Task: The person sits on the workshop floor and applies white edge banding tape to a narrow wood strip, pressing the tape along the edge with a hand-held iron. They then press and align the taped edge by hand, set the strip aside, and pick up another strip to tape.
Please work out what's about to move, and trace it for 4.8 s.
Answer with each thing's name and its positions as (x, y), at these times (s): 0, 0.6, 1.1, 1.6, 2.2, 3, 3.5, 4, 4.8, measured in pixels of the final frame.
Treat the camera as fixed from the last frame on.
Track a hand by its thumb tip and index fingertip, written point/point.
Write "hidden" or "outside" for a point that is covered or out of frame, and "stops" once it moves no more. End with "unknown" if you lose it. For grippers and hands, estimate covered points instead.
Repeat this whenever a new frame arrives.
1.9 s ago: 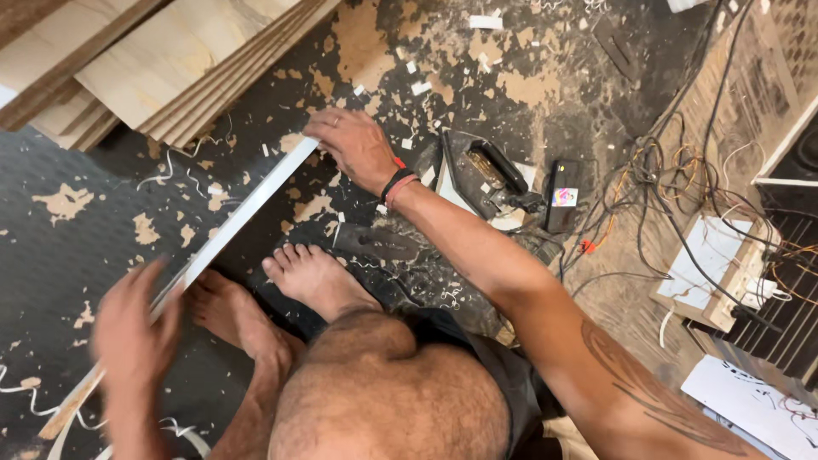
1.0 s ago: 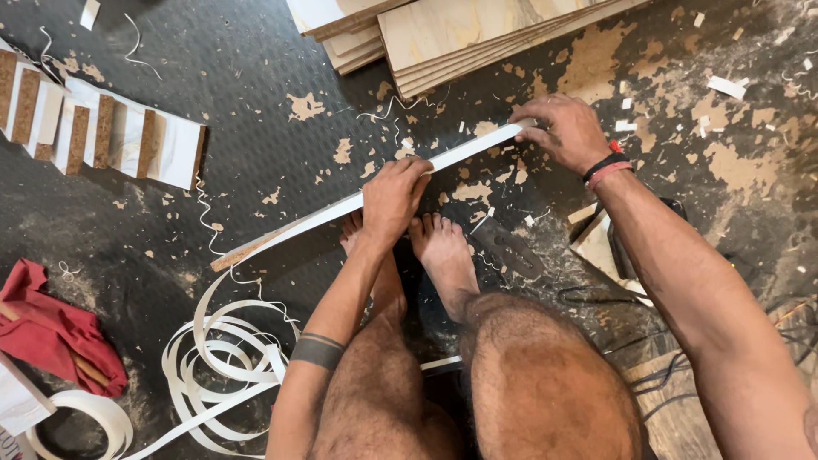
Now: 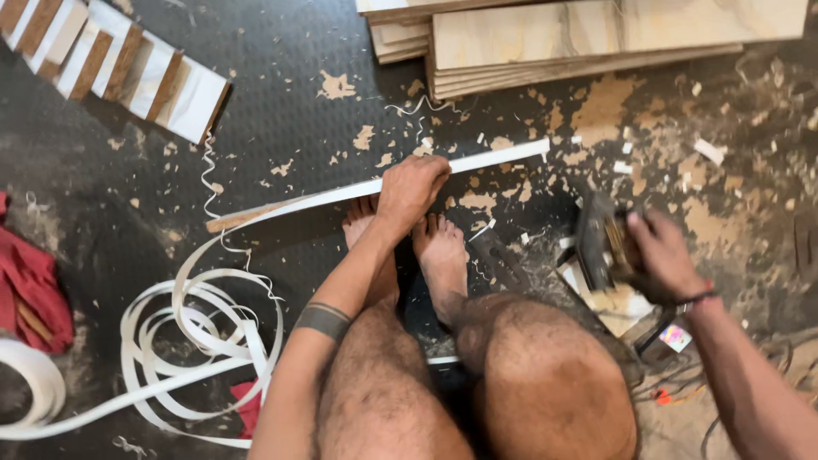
old black-handled electric iron: (613, 245) (556, 152) (448, 164) (439, 171) (527, 153) (398, 180) (549, 150) (455, 174) (534, 161)
left hand: (446, 176)/(444, 172) (447, 176)/(446, 170) (400, 191)/(396, 183) (361, 201)/(354, 186) (354, 203)/(349, 192) (353, 204)/(348, 189) (353, 201)/(347, 186) (350, 202)/(346, 188) (349, 202)/(340, 184)
right hand: (629, 213)/(629, 226) (563, 111)/(582, 122) (445, 135)/(469, 136) (444, 143)/(452, 143) (547, 119)/(553, 120) (396, 162)/(406, 144) (576, 110)/(579, 111) (459, 145)/(461, 133) (542, 126)/(544, 120)

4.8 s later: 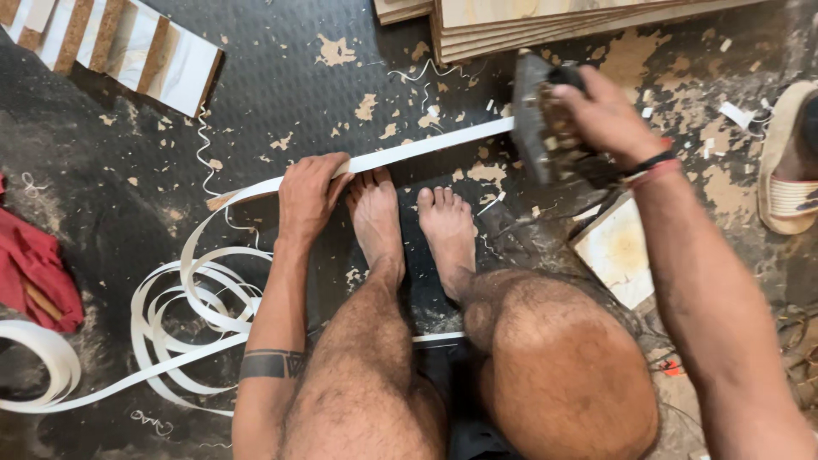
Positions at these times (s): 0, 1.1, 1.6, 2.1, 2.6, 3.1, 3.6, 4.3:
narrow white laminated wood strip: (390, 156) (399, 155) (403, 157) (401, 157) (413, 154) (401, 155) (401, 156) (408, 156)
old black-handled electric iron: (552, 125) (610, 203) stops
left hand: (352, 176)/(343, 157) (345, 176)/(343, 166) (346, 173)/(349, 166) (351, 177)/(352, 167) (352, 174)/(354, 167) stops
right hand: (557, 88)/(559, 82) (382, 119)/(406, 110) (502, 74)/(507, 91) (375, 145)/(386, 111) (527, 61)/(539, 40) (573, 94)/(564, 101) (588, 91)/(601, 105) (399, 124)/(426, 112)

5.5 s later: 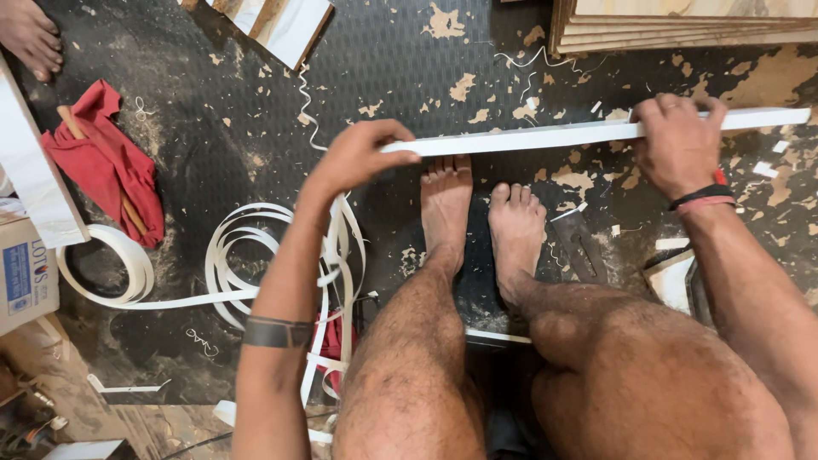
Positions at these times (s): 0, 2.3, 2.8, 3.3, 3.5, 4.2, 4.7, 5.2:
narrow white laminated wood strip: (591, 133) hidden (605, 129) (612, 128) (614, 125) (608, 130) (599, 133) (589, 133)
long white edge banding tape: (262, 262) (268, 250) (268, 236) (279, 220) (275, 221) (267, 228) (270, 233) (271, 236)
old black-handled electric iron: (700, 291) (700, 291) (700, 291) (737, 283) (737, 282) (701, 145) (623, 133) (580, 142)
left hand: (417, 161)/(411, 145) outside (512, 156)/(517, 119) (526, 148)/(524, 122) (509, 145)/(508, 125) stops

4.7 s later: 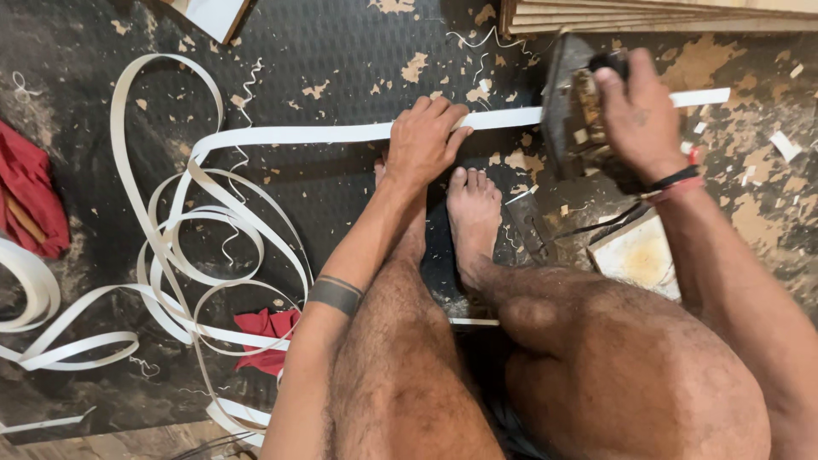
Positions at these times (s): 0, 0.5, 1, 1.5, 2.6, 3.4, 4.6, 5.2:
narrow white laminated wood strip: (550, 115) (539, 116) (533, 115) (550, 115) (550, 114) (548, 117) (537, 123) (529, 120)
long white edge banding tape: (204, 233) (206, 236) (210, 229) (213, 233) (205, 236) (195, 240) (190, 247) (192, 247)
old black-handled electric iron: (584, 112) (549, 119) (635, 108) (625, 113) (622, 114) (465, 121) (591, 109) (491, 124)
left hand: (468, 131)/(464, 113) (466, 130)/(460, 112) (512, 126)/(500, 98) (466, 131)/(456, 117) (452, 136)/(448, 114) (382, 143)/(378, 118) (383, 142)/(386, 111) (354, 143)/(357, 124)
right hand: (602, 71)/(620, 72) (564, 80)/(575, 83) (663, 72)/(678, 79) (650, 68)/(664, 79) (642, 71)/(653, 70) (468, 81)/(488, 80) (615, 63)/(626, 70) (504, 81)/(515, 83)

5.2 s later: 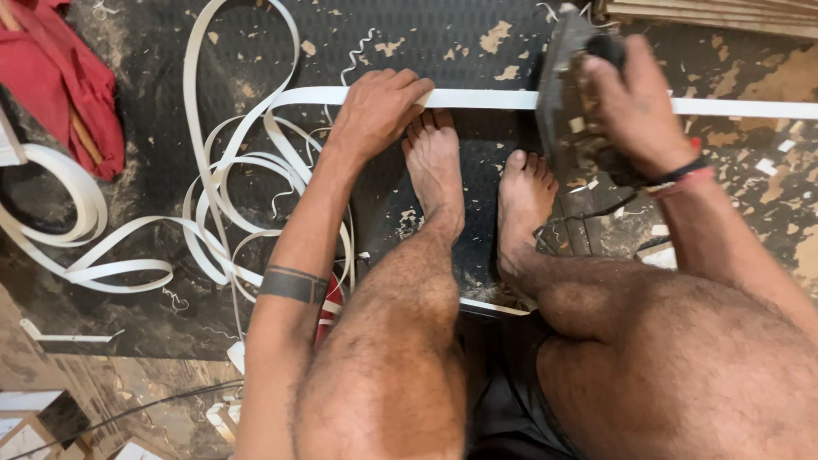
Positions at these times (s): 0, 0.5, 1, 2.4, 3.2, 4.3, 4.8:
narrow white laminated wood strip: (620, 103) (582, 105) (577, 106) (585, 108) (615, 107) (627, 103) (639, 103)
long white edge banding tape: (249, 185) (246, 196) (242, 199) (235, 204) (245, 188) stops
old black-handled electric iron: (578, 102) (468, 106) (437, 106) (427, 107) (433, 104) (621, 106) (636, 103)
left hand: (420, 107)/(426, 87) (412, 104)/(407, 84) (414, 95)/(403, 85) (399, 94)/(399, 93) (342, 129)/(329, 102) (428, 104)/(431, 78) (430, 104)/(438, 76)
right hand: (592, 62)/(602, 66) (466, 71)/(493, 63) (446, 68)/(466, 68) (436, 64)/(458, 63) (432, 67)/(453, 70) (639, 63)/(643, 73) (651, 68)/(654, 75)

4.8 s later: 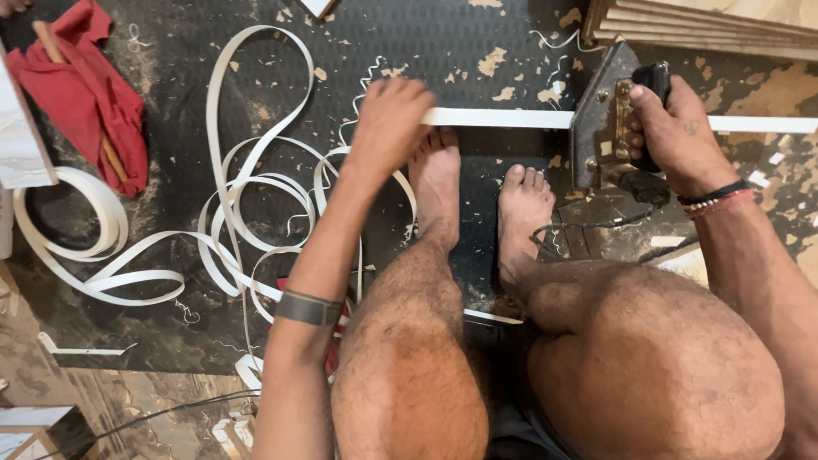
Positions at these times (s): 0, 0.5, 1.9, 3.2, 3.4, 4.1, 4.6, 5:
narrow white laminated wood strip: (620, 121) (613, 121) (629, 120) (610, 122) (601, 122) (613, 120) (606, 139) (600, 145)
old black-handled electric iron: (617, 121) (537, 120) (711, 271) (716, 245) stops
left hand: (431, 125)/(437, 100) (415, 127)/(416, 107) (420, 125)/(417, 106) (487, 143)/(485, 103) (534, 135)/(561, 86) (482, 77)/(477, 43) (472, 114)/(465, 66) (461, 113)/(452, 74)
right hand: (633, 90)/(637, 96) (532, 90)/(536, 87) (714, 255)/(711, 262) (568, 84)/(578, 63) (581, 87)/(589, 76) (502, 81)/(518, 94) (671, 98)/(674, 119) (557, 177)/(567, 122)

